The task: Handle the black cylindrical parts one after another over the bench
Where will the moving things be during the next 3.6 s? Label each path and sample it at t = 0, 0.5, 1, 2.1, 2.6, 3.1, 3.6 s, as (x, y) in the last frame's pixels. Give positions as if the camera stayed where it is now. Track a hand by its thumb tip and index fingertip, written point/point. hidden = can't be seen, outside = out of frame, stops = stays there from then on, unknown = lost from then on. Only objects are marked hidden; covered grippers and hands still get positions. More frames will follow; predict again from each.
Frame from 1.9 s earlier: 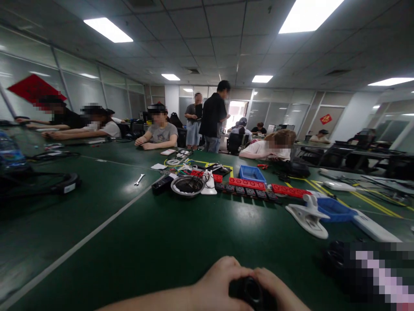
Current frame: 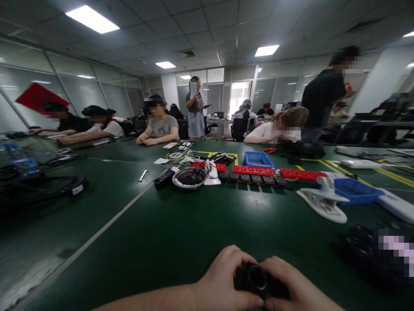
black cylindrical part: (253, 279) (255, 279) (258, 287) (258, 282) (256, 284) (258, 284) (255, 280)
left hand: (261, 310)/(257, 267) (267, 310)/(256, 270) outside/(259, 277) (265, 301)/(259, 278) (271, 308)/(260, 277) outside/(265, 278) (264, 294)/(259, 274)
right hand: (266, 302)/(256, 286) (254, 297)/(260, 286) outside/(256, 286) (257, 302)/(258, 288) (253, 300)/(256, 283) (253, 297)/(265, 290) (252, 292)/(252, 279)

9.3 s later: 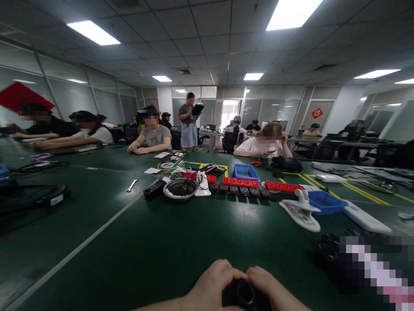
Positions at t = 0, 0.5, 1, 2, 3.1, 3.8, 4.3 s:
black cylindrical part: (243, 294) (240, 293) (242, 295) (241, 292) (245, 305) (244, 307) (241, 299)
left hand: outside/(248, 283) (247, 308)/(246, 287) outside/(239, 282) outside/(244, 279) outside/(246, 294) outside/(246, 298) outside/(246, 278)
right hand: outside/(242, 295) (241, 305)/(240, 296) outside/(244, 293) outside/(233, 284) outside/(238, 295) outside/(249, 305) outside/(235, 282)

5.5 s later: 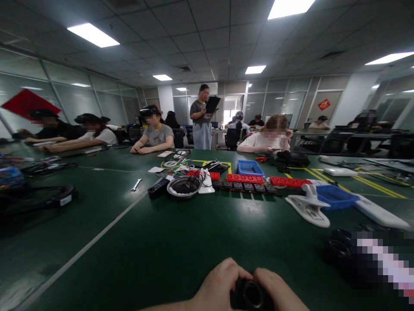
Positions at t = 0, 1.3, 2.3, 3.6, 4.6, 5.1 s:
left hand: outside/(251, 283) outside/(252, 281) outside/(248, 279) outside/(257, 280) outside/(258, 279) (250, 307)/(251, 279)
right hand: outside/(254, 300) outside/(247, 291) outside/(255, 297) outside/(251, 293) outside/(246, 287) outside/(254, 288)

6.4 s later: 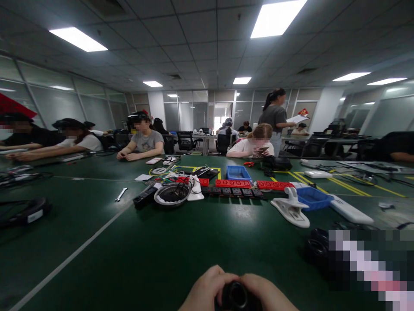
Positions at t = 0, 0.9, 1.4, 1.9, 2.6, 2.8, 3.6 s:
left hand: outside/(243, 283) (239, 309)/(241, 283) outside/(234, 287) outside/(241, 293) outside/(239, 275) outside/(238, 274) outside/(240, 284)

